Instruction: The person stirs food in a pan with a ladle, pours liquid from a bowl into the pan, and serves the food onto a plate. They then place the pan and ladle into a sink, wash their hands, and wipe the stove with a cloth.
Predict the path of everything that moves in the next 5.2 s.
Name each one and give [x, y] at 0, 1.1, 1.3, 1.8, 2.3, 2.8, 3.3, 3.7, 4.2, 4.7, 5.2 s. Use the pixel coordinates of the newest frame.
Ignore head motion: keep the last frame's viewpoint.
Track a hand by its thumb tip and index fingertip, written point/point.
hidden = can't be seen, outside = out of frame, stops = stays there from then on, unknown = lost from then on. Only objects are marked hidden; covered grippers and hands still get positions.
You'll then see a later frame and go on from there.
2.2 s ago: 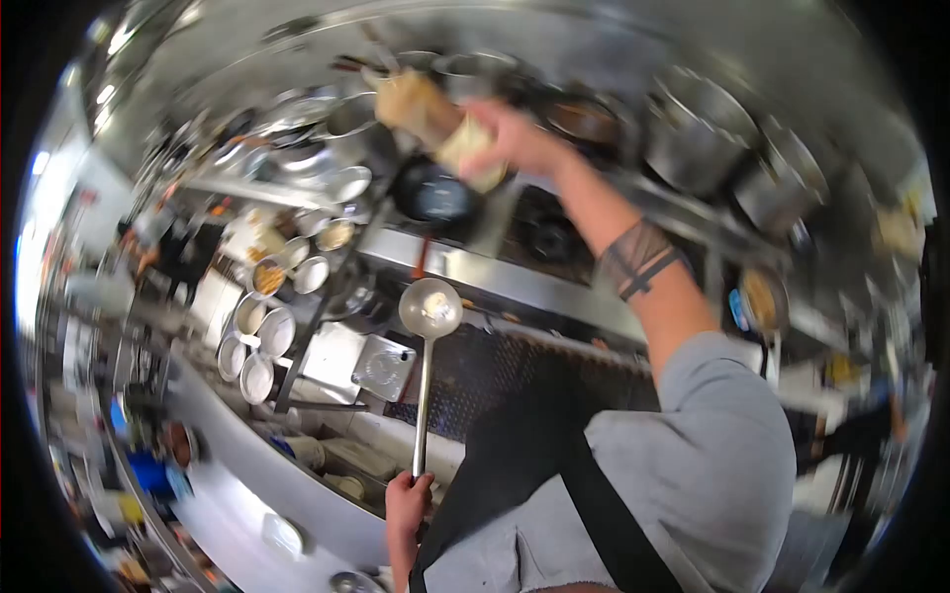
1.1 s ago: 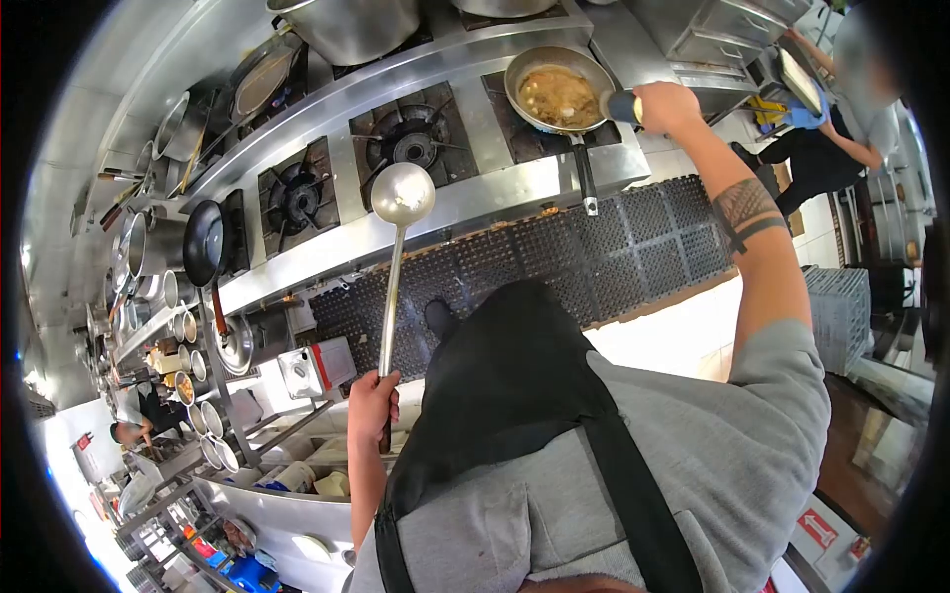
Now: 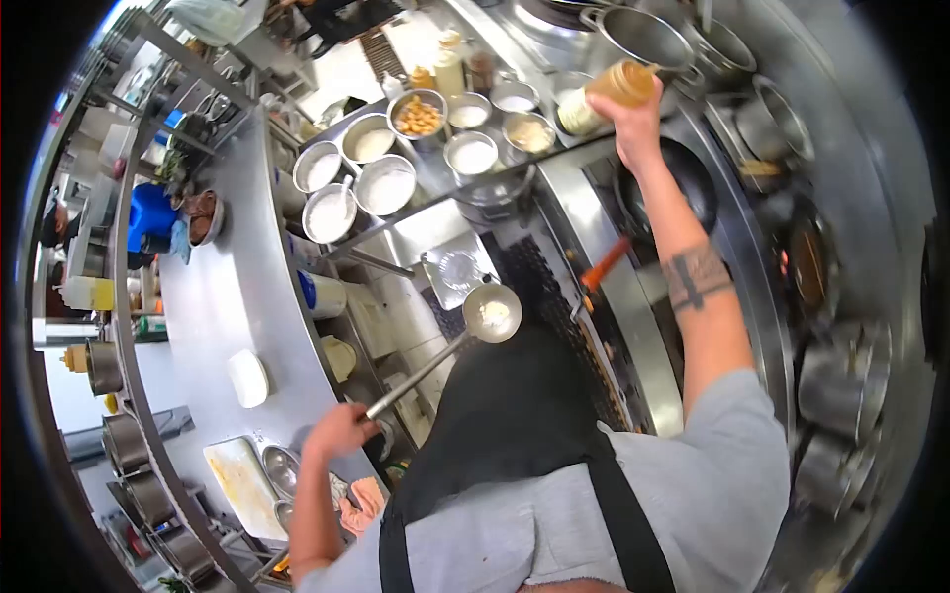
long steel ladle: [441, 359] [627, 322] [722, 499] [729, 569] [723, 577] [741, 566] [722, 577] [733, 582] [738, 567] [732, 575] [722, 576]
left hand: [377, 424]/[364, 422] [563, 419]/[549, 409] [642, 552]/[669, 527] [638, 574]/[641, 556] [648, 490]/[648, 473] [684, 552]/[679, 553] [700, 566]/[694, 568] [699, 566]/[693, 566] [698, 564]/[693, 563] [701, 563]/[694, 557] [700, 559]/[694, 554]
right hand: [591, 93]/[629, 69] [608, 402]/[584, 385] [663, 528]/[671, 510] [689, 592]/[700, 590] outside/[707, 592] outside/[725, 591] outside outside outside/[725, 588] outside/[722, 592] outside

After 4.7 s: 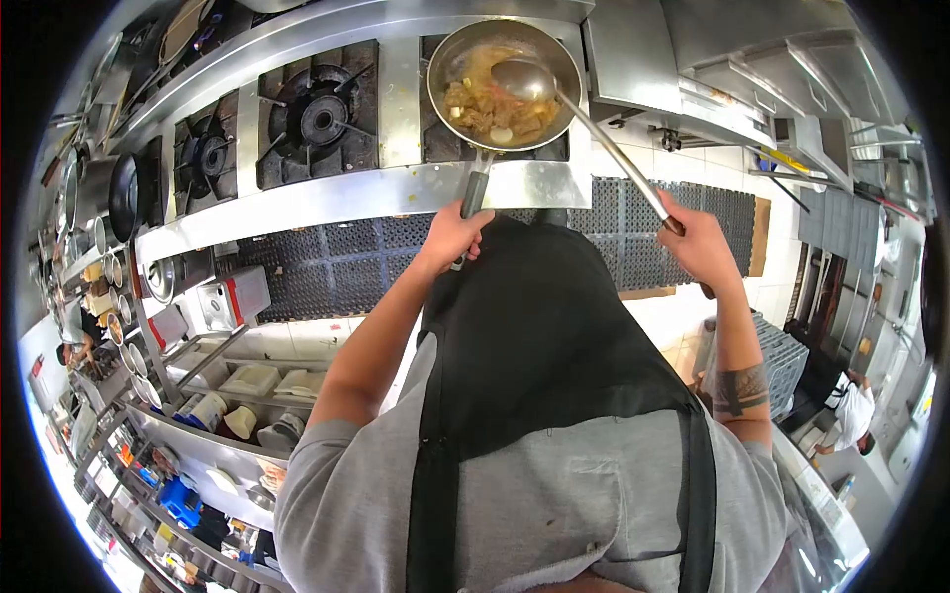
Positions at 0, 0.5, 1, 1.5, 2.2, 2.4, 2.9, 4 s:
long steel ladle: [609, 148] [583, 173] [599, 152] [608, 189] [614, 178] [613, 180] [603, 196] [576, 196]
steel frying pan with black handle: [503, 87] [505, 86] [502, 87] [502, 90] [499, 103] [499, 104] [500, 112] [502, 118]
right hand: [659, 231]/[653, 187] [643, 271]/[638, 227] [625, 234]/[630, 193] [634, 265]/[639, 219] [673, 283]/[670, 232] [673, 285]/[669, 233] [666, 288]/[658, 236] [638, 281]/[626, 232]

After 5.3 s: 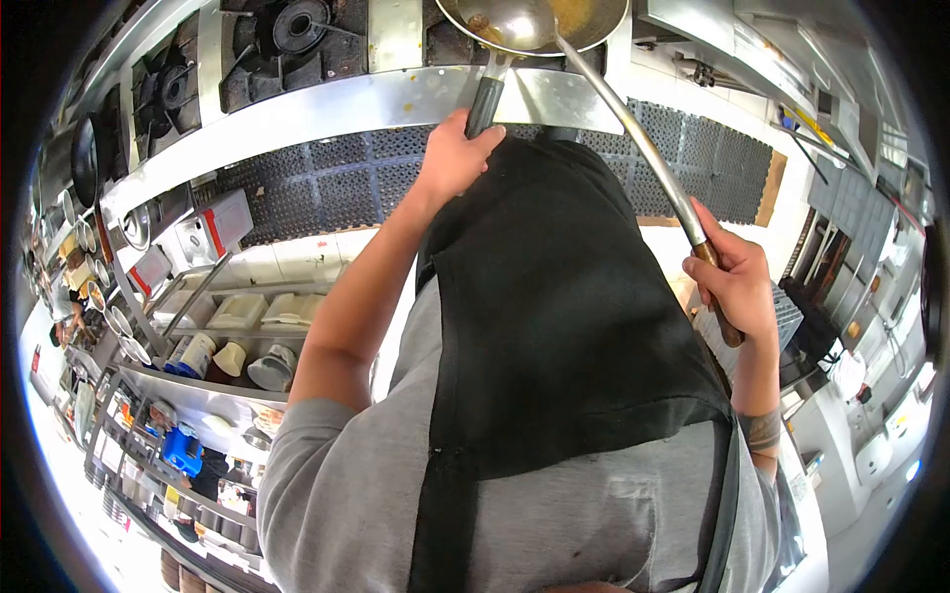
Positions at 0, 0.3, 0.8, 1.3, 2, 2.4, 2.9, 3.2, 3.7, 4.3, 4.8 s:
long steel ladle: [638, 136] [635, 135] [654, 140] [700, 149] [606, 332] [629, 370] [681, 388] [719, 391] [757, 394] [810, 395] [821, 398]
steel frying pan with black handle: [531, 15] [532, 14] [535, 10] outside stops
left hand: [501, 128]/[485, 130] [502, 127]/[484, 131] [499, 129]/[480, 134] [439, 244]/[434, 236] [525, 351]/[525, 349] [494, 366]/[495, 362] [503, 352]/[501, 349] [519, 328]/[518, 330] [629, 333]/[624, 333] [661, 307]/[654, 305] [801, 259]/[798, 257]
right hand: [688, 265]/[689, 202] [687, 265]/[691, 203] [693, 267]/[694, 210] [773, 288]/[766, 226] [724, 379]/[699, 344] [694, 430]/[687, 402] [695, 449]/[701, 424] [711, 448]/[716, 421] [745, 405]/[744, 404] [807, 392]/[804, 393] [813, 395]/[813, 398]

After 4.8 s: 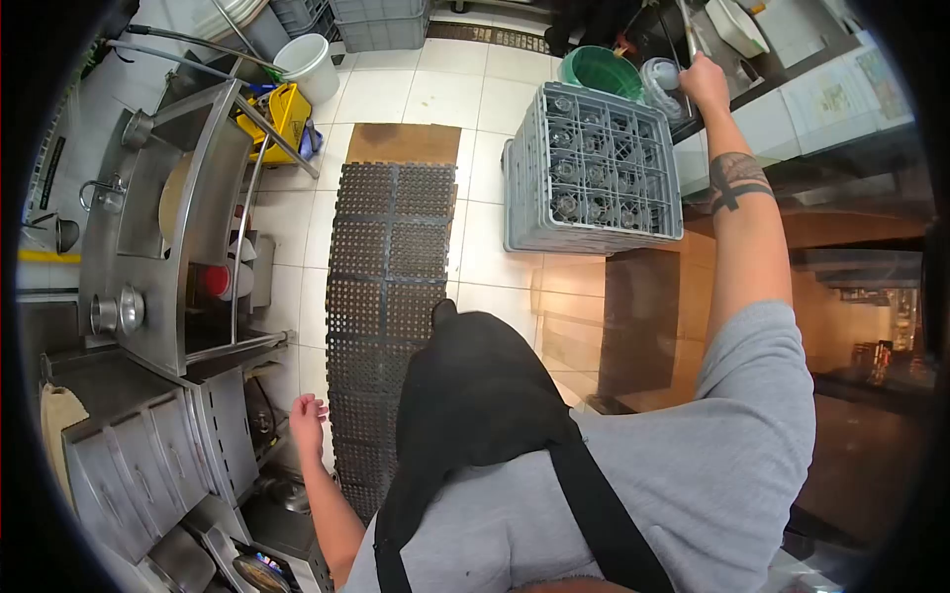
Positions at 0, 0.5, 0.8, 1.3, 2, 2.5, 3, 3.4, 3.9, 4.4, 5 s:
long steel ladle: [690, 33] [518, 235] [411, 440] outside [264, 592] [243, 579] [265, 590] outside outside outside outside
left hand: [311, 395]/[314, 394] [428, 511]/[422, 509] [442, 538]/[442, 537] [449, 566]/[450, 564] [411, 590]/[415, 586] outside outside stops
right hand: [688, 65]/[695, 58] [556, 291]/[536, 274] [495, 450]/[479, 441] outside/[316, 589] [265, 582]/[258, 583] [245, 572]/[238, 574] outside/[269, 592] outside outside outside outside

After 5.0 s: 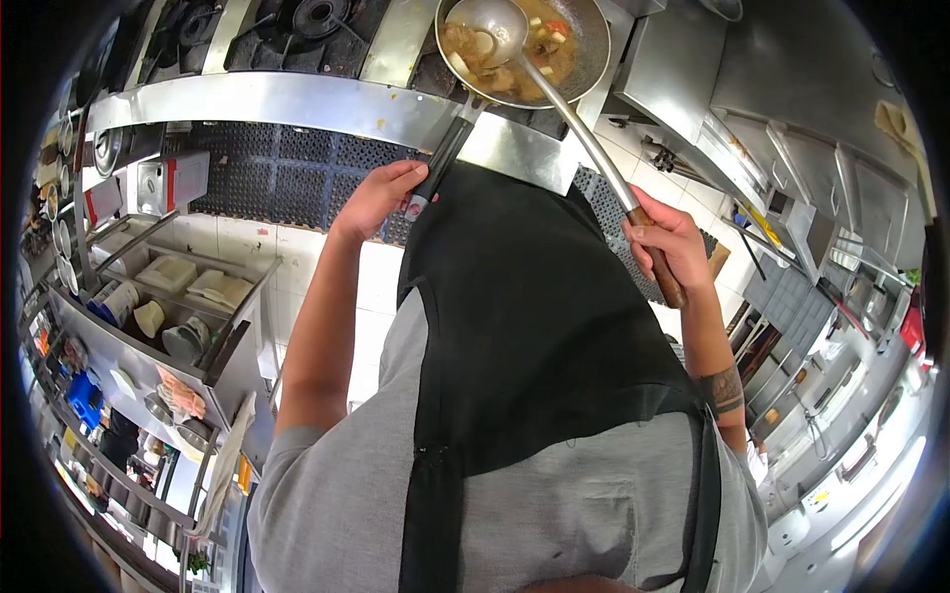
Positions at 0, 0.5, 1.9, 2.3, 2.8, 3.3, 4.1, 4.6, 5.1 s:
long steel ladle: [582, 136] [642, 115] [596, 156] [608, 136] [562, 115] [273, 151] [45, 235] hidden hidden
left hand: [423, 163]/[438, 172] [424, 161]/[440, 172] [416, 194]/[426, 196] [388, 326]/[381, 338] [357, 317]/[358, 314] [261, 344]/[269, 351] [233, 339]/[240, 339] [139, 302]/[142, 302] [117, 290]/[119, 288]
right hand: [635, 228]/[627, 181] [672, 227]/[680, 179] [646, 221]/[632, 209] [625, 225]/[632, 191] [558, 207]/[562, 194] [338, 244]/[353, 266] [58, 235]/[58, 231] unknown

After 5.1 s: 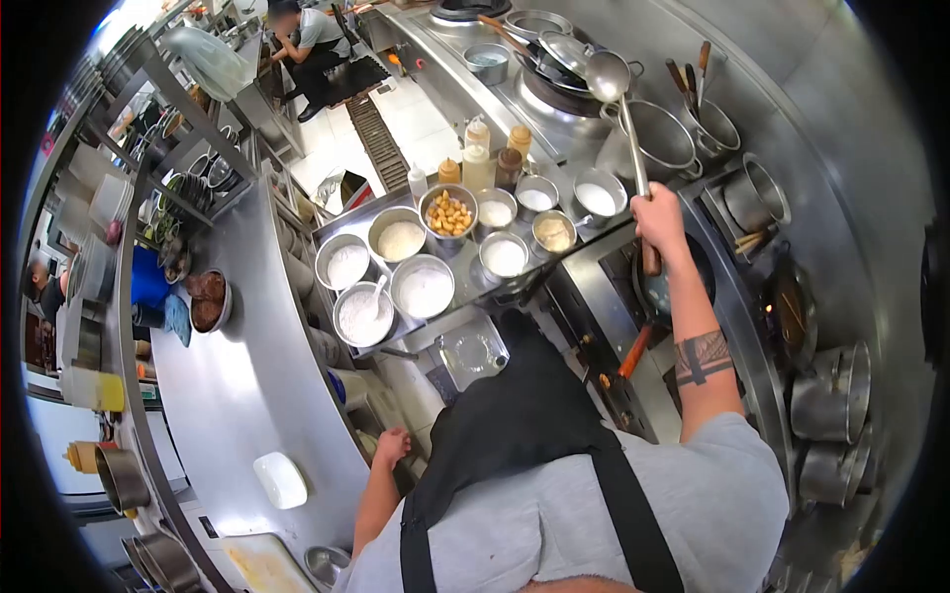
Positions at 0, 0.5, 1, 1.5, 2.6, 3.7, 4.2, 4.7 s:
long steel ladle: [634, 153] [575, 120] [609, 175] [629, 246] [577, 13] [540, 14] outside [633, 168]
left hand: [408, 428]/[410, 429] [431, 416]/[430, 419] [430, 338]/[429, 343] [417, 443]/[420, 440] [419, 409]/[417, 415] [448, 384]/[447, 394] [433, 399]/[429, 406] [445, 427]/[446, 423]
right hand: [635, 196]/[637, 201] [575, 175]/[588, 159] [608, 239]/[618, 228] [627, 300]/[643, 276] [586, 34]/[587, 35] [549, 26]/[550, 26] [571, 27]/[576, 26] [628, 220]/[633, 220]

